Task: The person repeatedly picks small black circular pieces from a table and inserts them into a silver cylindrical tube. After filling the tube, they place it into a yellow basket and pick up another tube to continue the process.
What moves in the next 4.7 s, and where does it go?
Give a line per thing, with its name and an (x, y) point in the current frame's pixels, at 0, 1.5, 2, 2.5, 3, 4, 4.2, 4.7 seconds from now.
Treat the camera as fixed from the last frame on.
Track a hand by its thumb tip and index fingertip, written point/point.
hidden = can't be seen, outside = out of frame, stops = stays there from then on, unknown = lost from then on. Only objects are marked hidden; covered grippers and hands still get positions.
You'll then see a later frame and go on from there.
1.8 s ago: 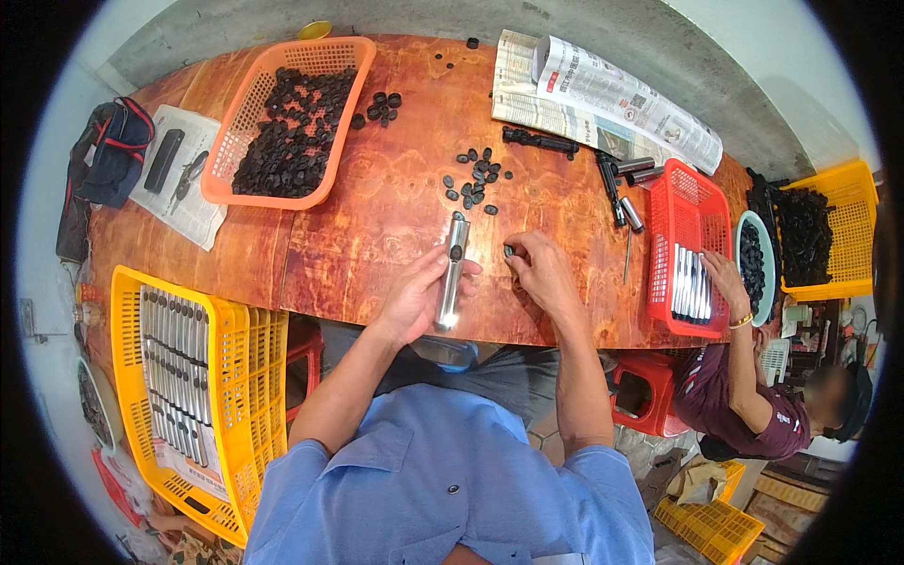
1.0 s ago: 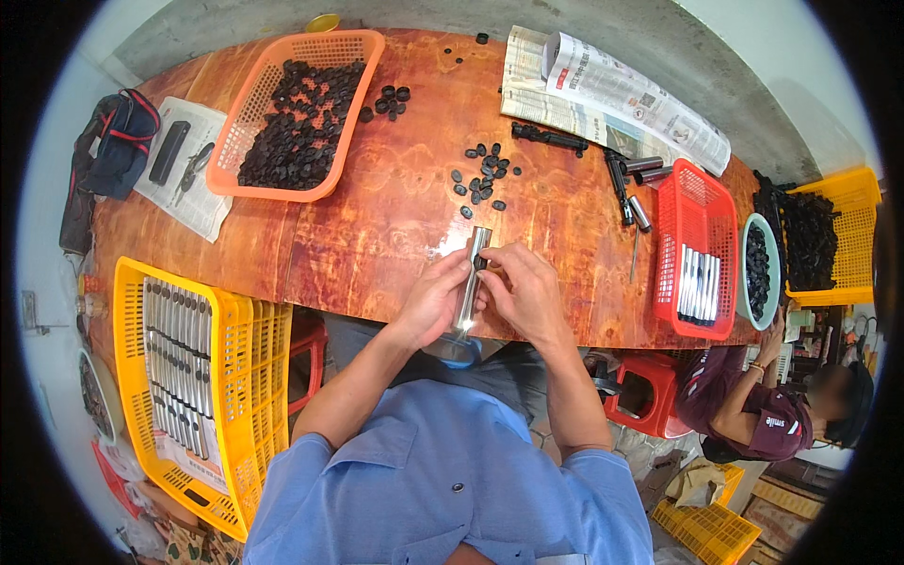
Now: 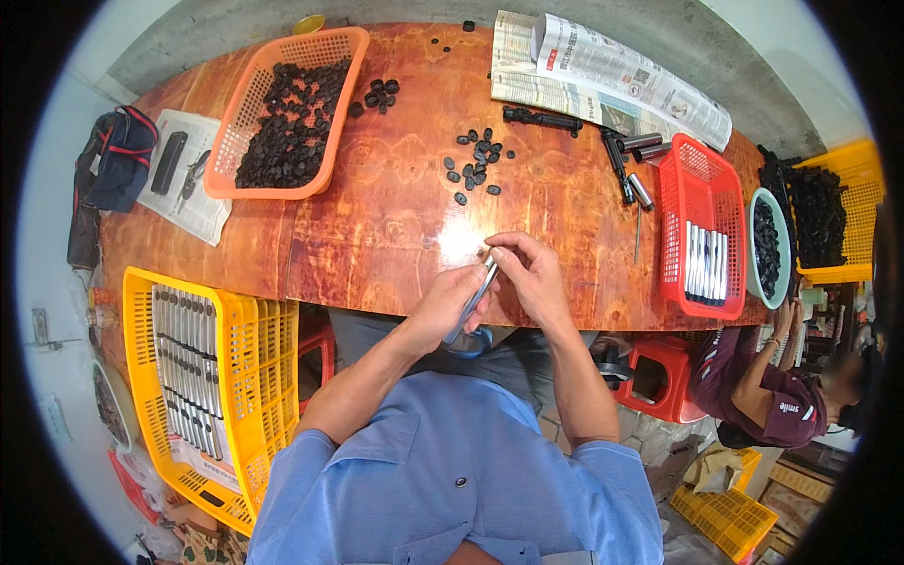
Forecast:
silver metal tube: (473, 297) (472, 259) (473, 259) (476, 259) (477, 271) (474, 257) stops
left hand: (480, 263)/(496, 291) (481, 269)/(486, 243) (482, 272)/(489, 246) (480, 274)/(485, 247) (474, 282)/(483, 254) (480, 270)/(481, 249) stops
right hand: (494, 250)/(487, 243) (512, 261)/(510, 247) (511, 257)/(514, 243) (499, 212)/(525, 186) (495, 225)/(521, 193) (492, 212)/(517, 181) stops

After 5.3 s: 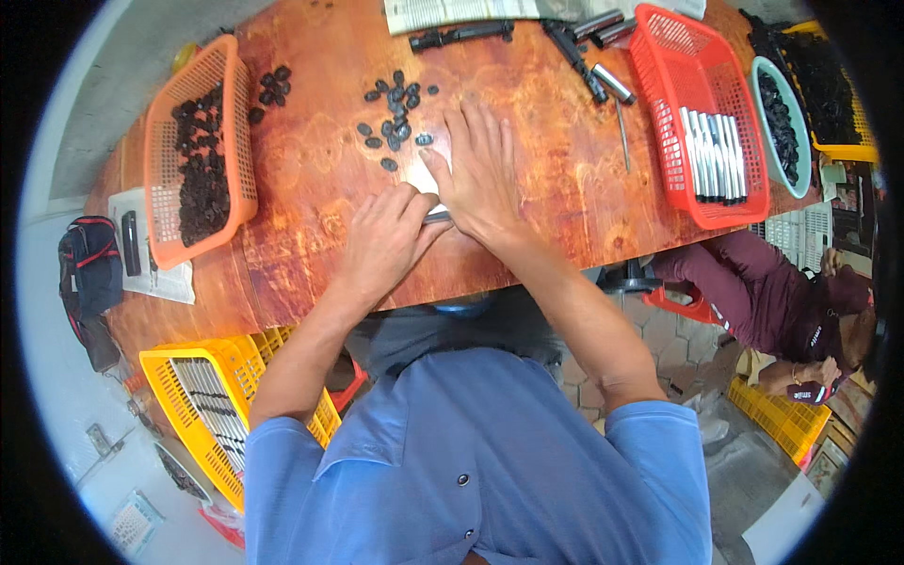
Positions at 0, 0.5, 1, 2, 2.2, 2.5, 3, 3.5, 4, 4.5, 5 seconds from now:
silver metal tube: (432, 218) (410, 238) (411, 240) (409, 238) (412, 239) (414, 237) (412, 232) (417, 225) (416, 229) (410, 192) (372, 224)
black oval button: hidden hidden hidden hidden hidden hidden hidden (350, 264) (349, 271) (315, 267) (283, 263)
left hand: (440, 222)/(432, 198) (387, 203)/(427, 203) (397, 205)/(432, 218) (389, 202)/(430, 218) (392, 202)/(432, 216) (392, 200)/(433, 217) (384, 203)/(429, 197) (422, 222)/(413, 187) (414, 218)/(421, 192) (394, 180)/(400, 164) (357, 215)/(367, 198)
right hand: (437, 150)/(456, 108) (469, 136)/(470, 126) (465, 140)/(466, 131) (462, 145)/(466, 134) (463, 145)/(468, 134) (462, 147)/(467, 135) (465, 145)/(469, 133) (428, 212)/(427, 192) (433, 202)/(429, 196) (435, 182)/(436, 167) (438, 217)/(435, 198)

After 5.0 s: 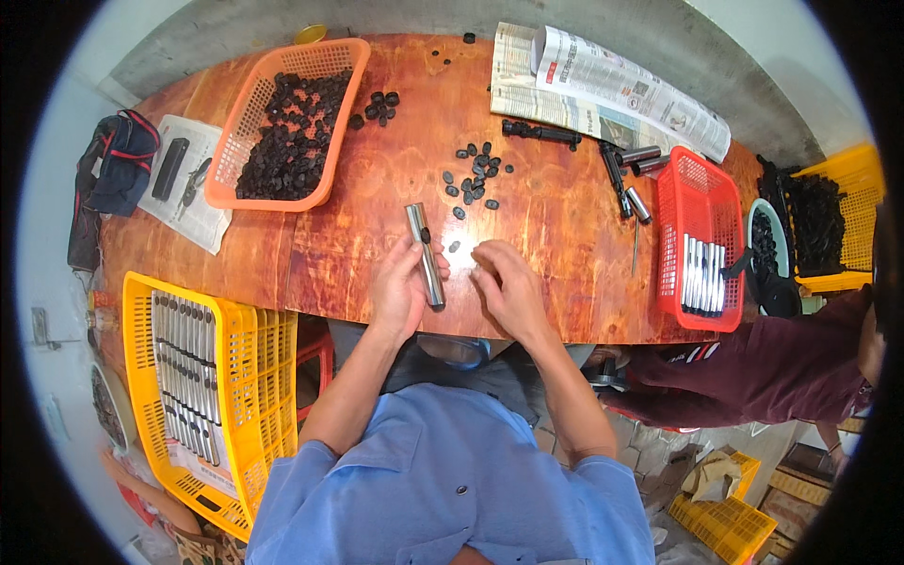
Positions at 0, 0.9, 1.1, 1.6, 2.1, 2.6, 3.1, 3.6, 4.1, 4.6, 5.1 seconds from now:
silver metal tube: (425, 256) (436, 259) (438, 259) (438, 261) (457, 272) (463, 276) (460, 282) (467, 311) (479, 294) (469, 262) (468, 266)
black oval button: (492, 203) (497, 191) (498, 194) (506, 203) (512, 210) (470, 257) (477, 265) (483, 273) (490, 280) hidden hidden
left hand: (417, 242)/(427, 233) (431, 247)/(442, 231) (432, 247)/(444, 233) (431, 246)/(444, 230) (446, 255)/(465, 243) (456, 259)/(474, 245) (457, 260)/(475, 260) (473, 274)/(492, 300) (484, 285)/(494, 286) (478, 269)/(483, 244) (479, 276)/(485, 250)
right hand: (482, 269)/(484, 253) (504, 195)/(508, 185) (500, 194)/(504, 185) (518, 201)/(518, 188) (515, 214)/(518, 203) (483, 268)/(480, 248) (474, 274)/(470, 255) (487, 265)/(481, 255) (508, 255)/(507, 232) (510, 256)/(506, 241) (506, 269)/(506, 253)

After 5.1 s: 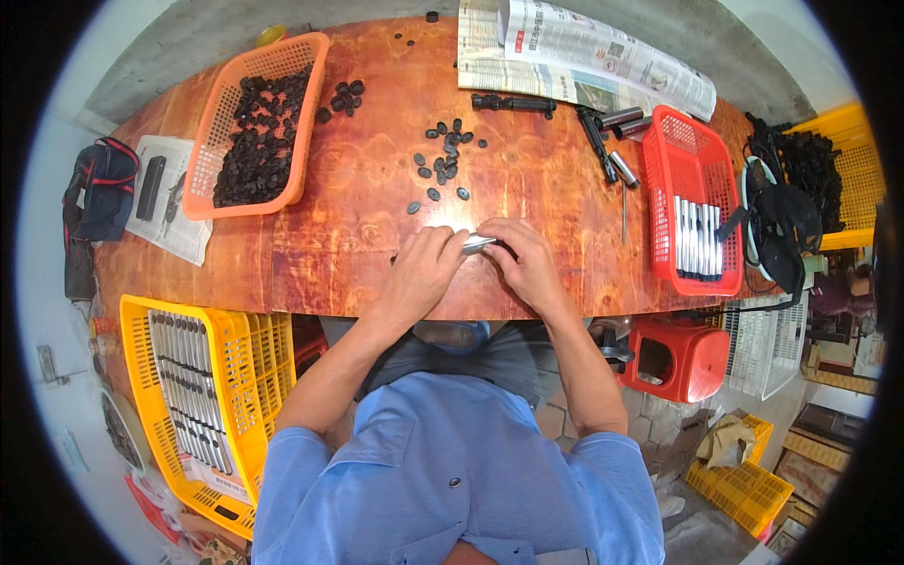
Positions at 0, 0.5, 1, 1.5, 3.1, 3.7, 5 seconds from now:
silver metal tube: (448, 250) (450, 252) (453, 251) (459, 261) (226, 458) (233, 449) (201, 453)
left hand: (461, 258)/(463, 232) (464, 264)/(466, 239) (462, 265)/(461, 242) (460, 276)/(464, 249) (229, 454)/(217, 451) (239, 446)/(231, 446) (194, 434)/(189, 437)
right hand: (488, 248)/(486, 232) (487, 242)/(489, 224) (475, 198)/(498, 169) (478, 210)/(497, 172) (513, 171)/(531, 155) (509, 180)/(533, 157) (493, 204)/(506, 177)

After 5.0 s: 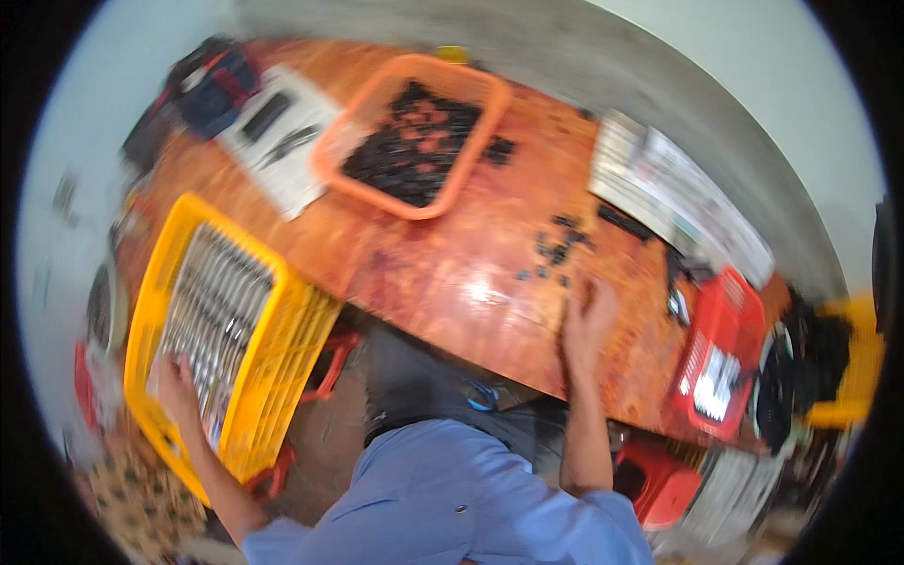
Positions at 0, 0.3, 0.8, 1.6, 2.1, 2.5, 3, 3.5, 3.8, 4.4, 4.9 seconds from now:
silver metal tube: (702, 387) (702, 387) (710, 381) (685, 355) (526, 322) (530, 327) (529, 331) (517, 319) (518, 317) (524, 325) (528, 330)
black oval button: (564, 281) (564, 281) (564, 281) (564, 281) (564, 281) (561, 281) (568, 293) (564, 299) (562, 302) (569, 308) (575, 314)
left hand: (183, 358)/(176, 357) (355, 329)/(351, 321) (507, 342)/(504, 335) (528, 348)/(535, 328) (526, 311)/(536, 309) (536, 329)/(539, 315) (536, 334)/(537, 318) (524, 319)/(522, 308) (524, 319)/(525, 308) (529, 310)/(534, 316) (538, 329)/(541, 314)
right hand: (574, 298)/(593, 280) (575, 313)/(590, 296) (718, 371)/(721, 363) (674, 359)/(687, 349) (562, 312)/(572, 296) (562, 282)/(563, 276) (570, 297)/(569, 290) (562, 309)/(567, 300) (565, 309)/(572, 304) (558, 309)/(566, 304) (576, 322)/(582, 305)

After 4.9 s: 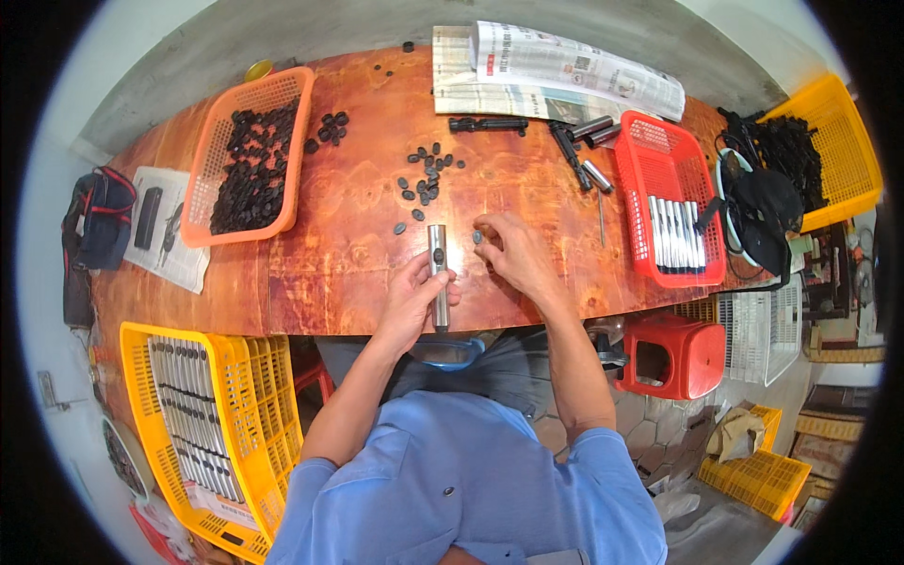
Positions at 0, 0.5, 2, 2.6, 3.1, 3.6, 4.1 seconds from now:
silver metal tube: (439, 277) (441, 277) (430, 321) (431, 271) (423, 257) stops
left hand: (445, 271)/(446, 254) (445, 269)/(451, 255) (429, 276)/(442, 299) (437, 279)/(434, 254) (431, 264)/(432, 239) stops
right hand: (485, 244)/(483, 224) (480, 250)/(483, 236) (436, 264)/(433, 255) (461, 252)/(453, 231) (462, 249)/(457, 233) (466, 255)/(462, 241) (440, 204)/(456, 180)

